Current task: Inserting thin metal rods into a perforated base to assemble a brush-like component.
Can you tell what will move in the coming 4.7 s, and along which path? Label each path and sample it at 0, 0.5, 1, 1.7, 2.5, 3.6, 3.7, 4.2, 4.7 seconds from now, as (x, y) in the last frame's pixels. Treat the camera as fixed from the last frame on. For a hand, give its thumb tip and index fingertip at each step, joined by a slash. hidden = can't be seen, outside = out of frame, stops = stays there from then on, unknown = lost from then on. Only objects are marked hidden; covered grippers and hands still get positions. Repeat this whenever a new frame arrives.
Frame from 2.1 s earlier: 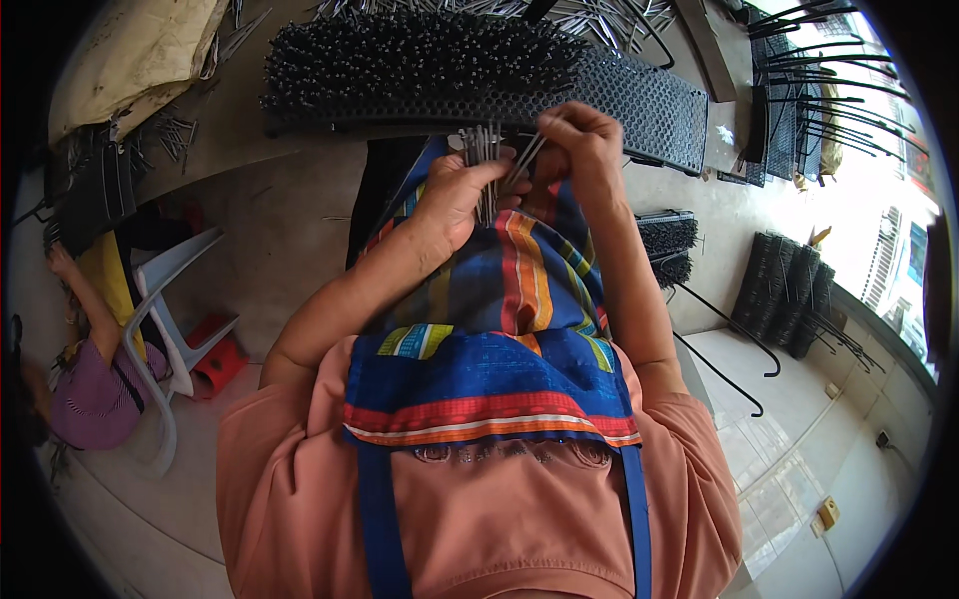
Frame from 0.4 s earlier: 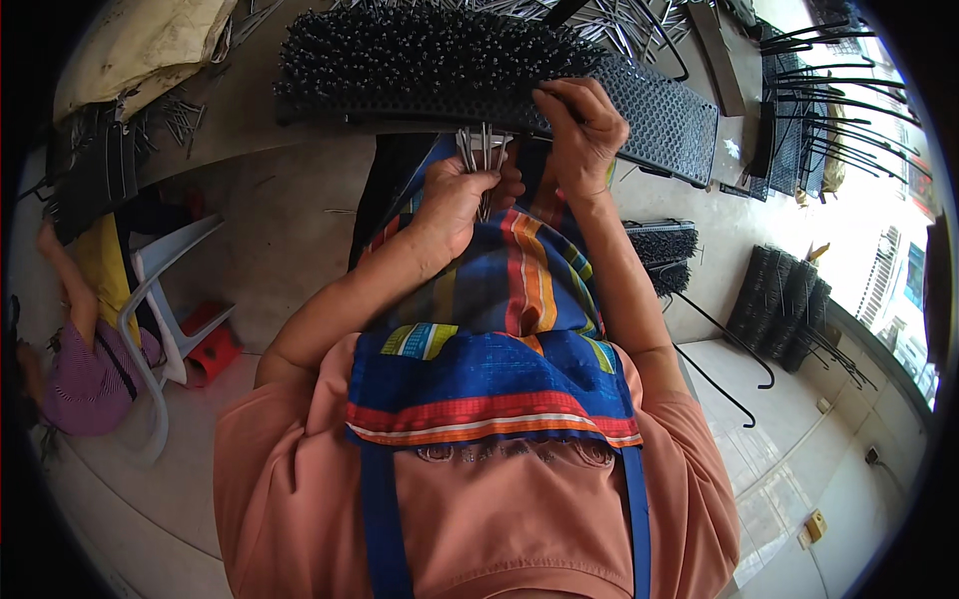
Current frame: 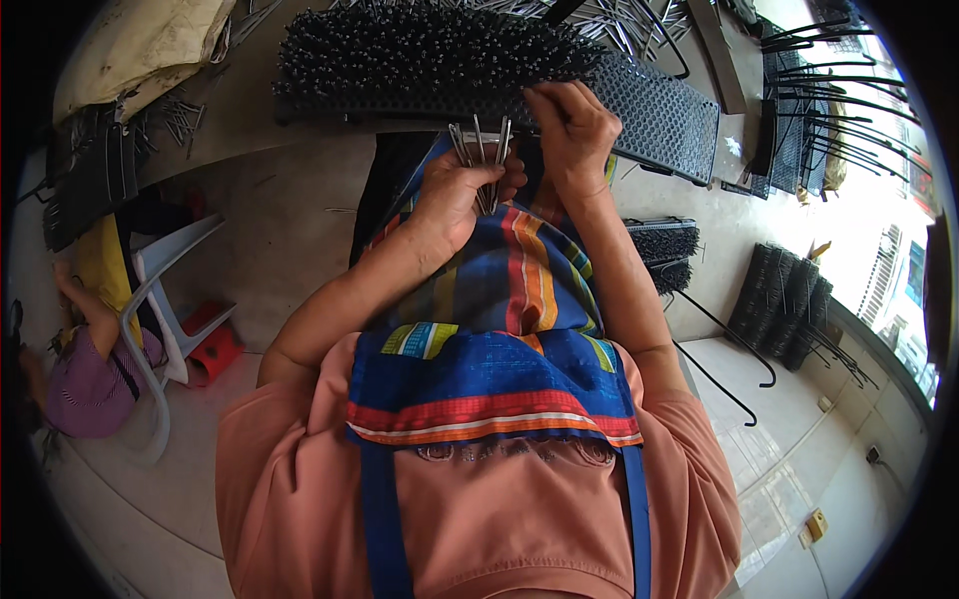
bundle of thin metal rods: (482, 162) (481, 166) (491, 165) (513, 188) (502, 156) hidden hidden hidden hidden
left hand: (501, 168)/(511, 150) (500, 166)/(509, 152) (508, 170)/(515, 158) (537, 184)/(558, 190) (506, 161)/(523, 166) (510, 163)/(515, 167) (509, 165)/(514, 167) outside (429, 25)/outside
right hand: (532, 97)/(537, 92) (587, 88)/(589, 83) (569, 97)/(572, 90) (530, 148)/(530, 153) (581, 101)/(590, 99) (539, 98)/(544, 90) (534, 100)/(539, 90) (579, 98)/(581, 91) (666, 26)/(667, 22)

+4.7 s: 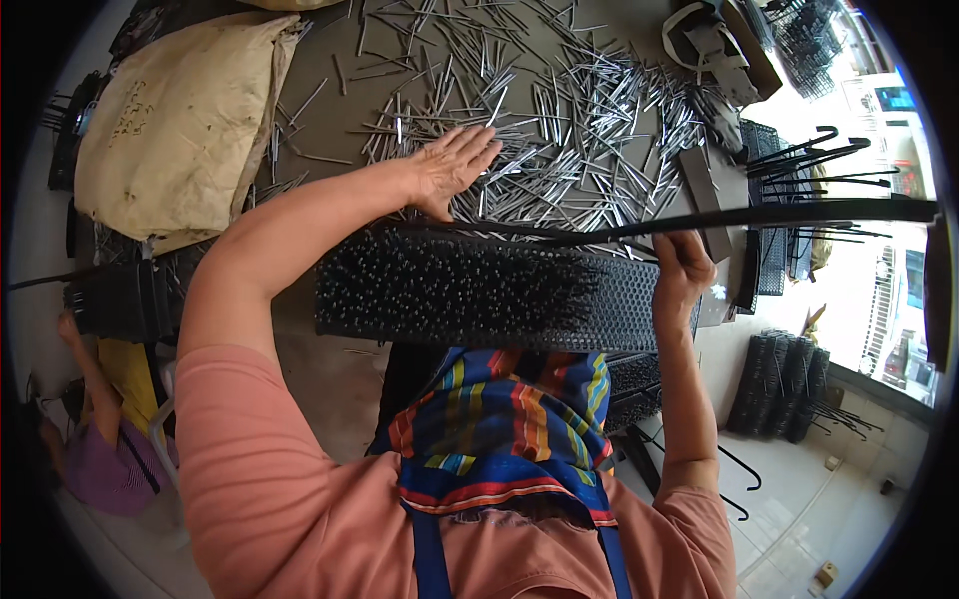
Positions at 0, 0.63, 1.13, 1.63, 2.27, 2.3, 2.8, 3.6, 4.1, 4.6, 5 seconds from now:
bundle of thin metal rods: hidden (499, 135) (542, 54) (538, 59) (449, 120) (433, 121) (285, 178) (491, 429) (485, 401) (473, 380) (488, 380)
left hand: (445, 218)/(497, 142) (489, 150)/(503, 123) (573, 68)/(564, 63) (600, 80)/(593, 83) (424, 138)/(420, 129) (405, 135)/(400, 127) (301, 194)/(296, 194) (509, 455)/(519, 422) (505, 416)/(509, 398) (494, 391)/(496, 378) (508, 396)/(506, 378)
right hand: (659, 235)/(660, 232) (649, 232)/(652, 230) (666, 142)/(651, 140) (596, 90)/(576, 93) (622, 147)/(624, 138) (625, 158)/(630, 145) (635, 322)/(638, 315) (535, 390)/(480, 390) (520, 381)/(518, 382) (568, 368)/(567, 368) (588, 335)/(590, 333)

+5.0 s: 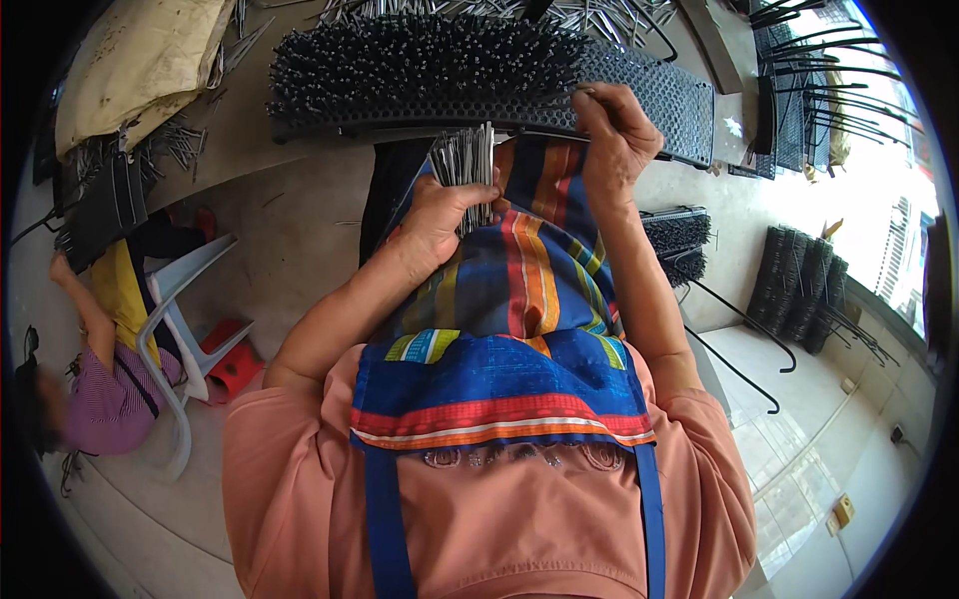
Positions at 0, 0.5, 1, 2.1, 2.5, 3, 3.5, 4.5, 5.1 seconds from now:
bundle of thin metal rods: (469, 172) (464, 175) (465, 173) (471, 163) (475, 170) (467, 178) (466, 176) (425, 180) (397, 182)
left hand: (495, 191)/(492, 171) (490, 188)/(489, 188) (490, 189)/(490, 187) (493, 177)/(495, 164) (499, 191)/(502, 169) (490, 192)/(492, 189) (490, 196)/(494, 186) (451, 193)/(454, 181) (425, 187)/(423, 170)
right hand: (580, 98)/(583, 93) (550, 100)/(552, 90) (543, 97)/(548, 89) (540, 92)/(537, 78) (523, 145)/(523, 140) (604, 100)/(606, 100) (560, 102)/(563, 93) (461, 127)/(461, 131) (452, 93)/(445, 84)

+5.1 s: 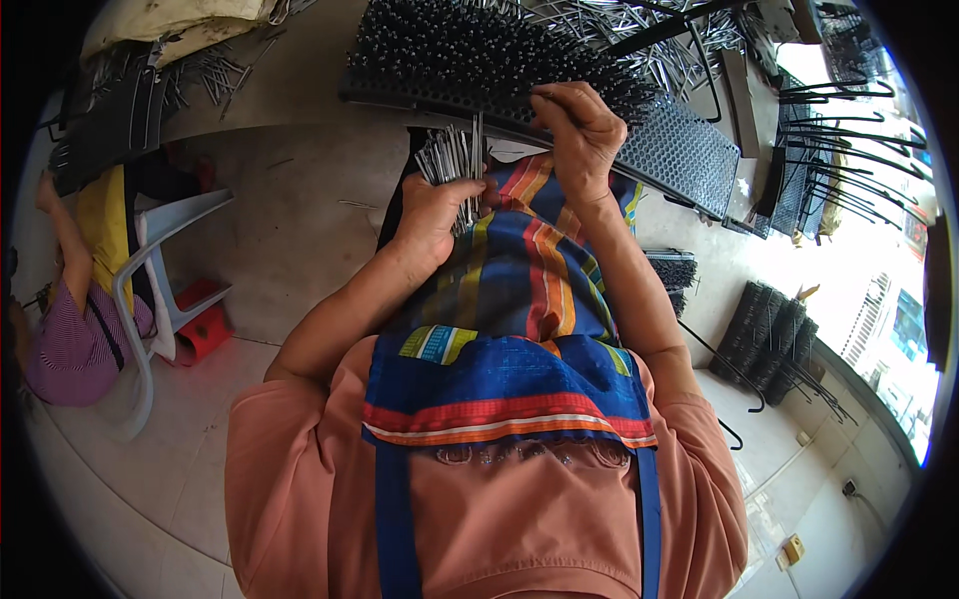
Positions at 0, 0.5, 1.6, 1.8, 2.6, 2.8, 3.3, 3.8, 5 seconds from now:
bundle of thin metal rods: (456, 171) (456, 173) (460, 179) (457, 177) (469, 200) (467, 187) (462, 180) (484, 171) (483, 170)
left hand: (484, 182)/(483, 166) (484, 187)/(483, 173) (483, 194)/(486, 182) (484, 190)/(487, 178) (492, 227)/(497, 207) (492, 211)/(493, 198) (486, 195)/(489, 188) (507, 192)/(511, 180) (506, 185)/(512, 179)
right hand: (541, 102)/(538, 92) (514, 95)/(512, 83) (506, 83)/(513, 76) (500, 97)/(504, 89) (560, 101)/(563, 96) (554, 101)/(556, 94) (539, 107)/(542, 98) (512, 144)/(513, 144) (559, 108)/(563, 100)

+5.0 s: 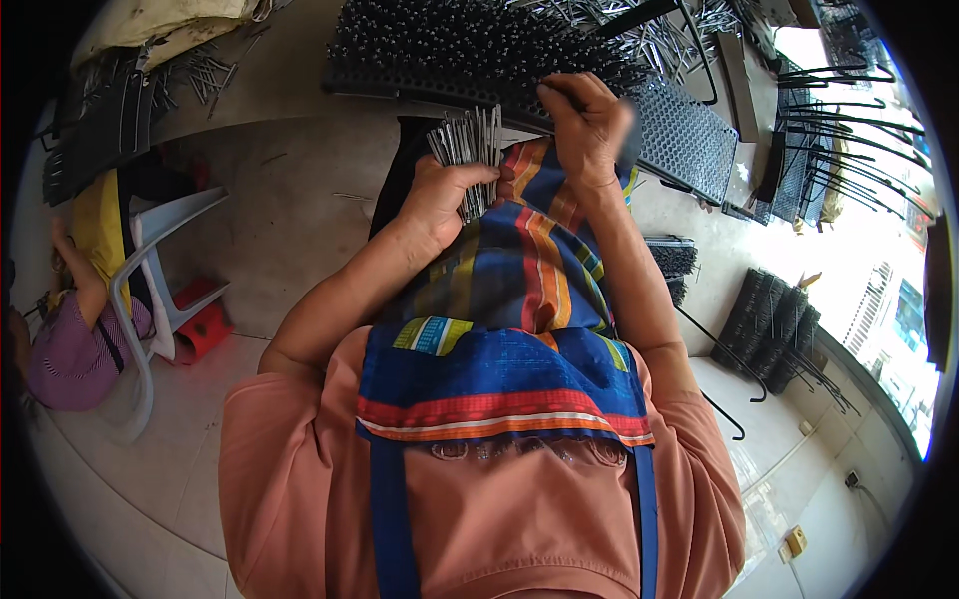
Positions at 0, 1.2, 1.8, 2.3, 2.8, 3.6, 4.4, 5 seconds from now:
bundle of thin metal rods: (470, 157) (486, 168) (491, 169) (485, 165) (490, 168) (502, 173) (509, 171) (517, 175)
left hand: (494, 172)/(500, 165) (511, 185)/(514, 173) (513, 187)/(519, 176) (508, 183)/(518, 164) (517, 183)/(522, 167) (522, 186)/(529, 178) (533, 183)/(538, 168) (536, 186)/(543, 179)
right hand: (547, 91)/(550, 83) (583, 101)/(587, 94) (578, 104)/(581, 94) (571, 114)/(576, 104) (577, 139)/(576, 141) (582, 109)/(586, 99) (612, 135)/(613, 133) (602, 122)/(608, 116)

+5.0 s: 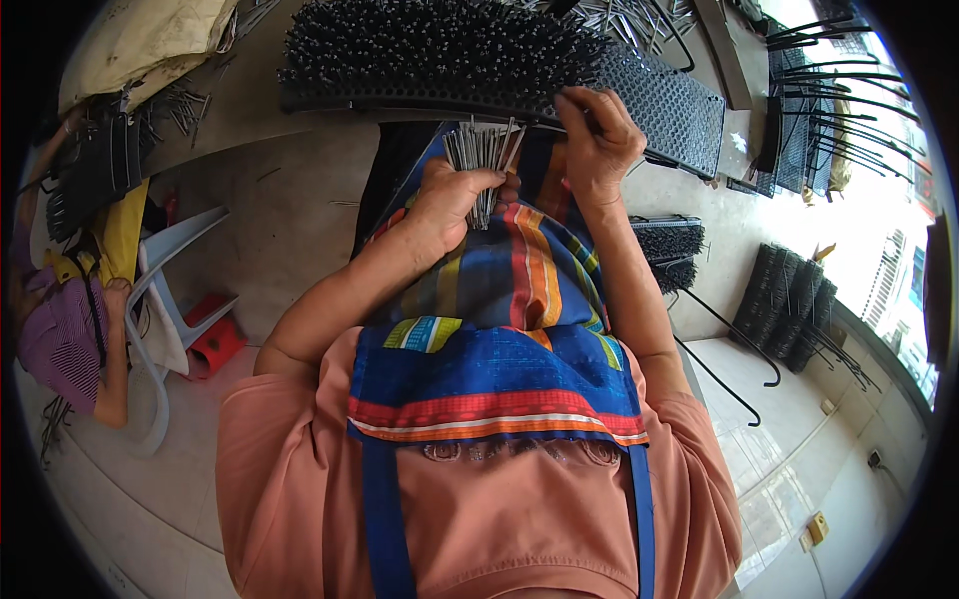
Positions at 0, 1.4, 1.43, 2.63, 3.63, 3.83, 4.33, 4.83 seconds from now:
bundle of thin metal rods: (481, 168) (429, 153) (420, 147) (539, 152) (519, 125) stops
black perforated rack with hook: (509, 70) (493, 70) (494, 69) (470, 69) stops
left hand: (502, 177)/(509, 169) (466, 164)/(473, 149) (455, 156)/(458, 140) (560, 169)/(569, 153) (544, 138)/(551, 126) (544, 132)/(548, 118) stops
right hand: (562, 101)/(567, 94) (569, 102)/(577, 92) (584, 103)/(594, 92) (588, 131)/(586, 127) (601, 40)/(595, 31) (598, 41)/(592, 30) (563, 34)/(564, 21) (560, 38)/(565, 28)

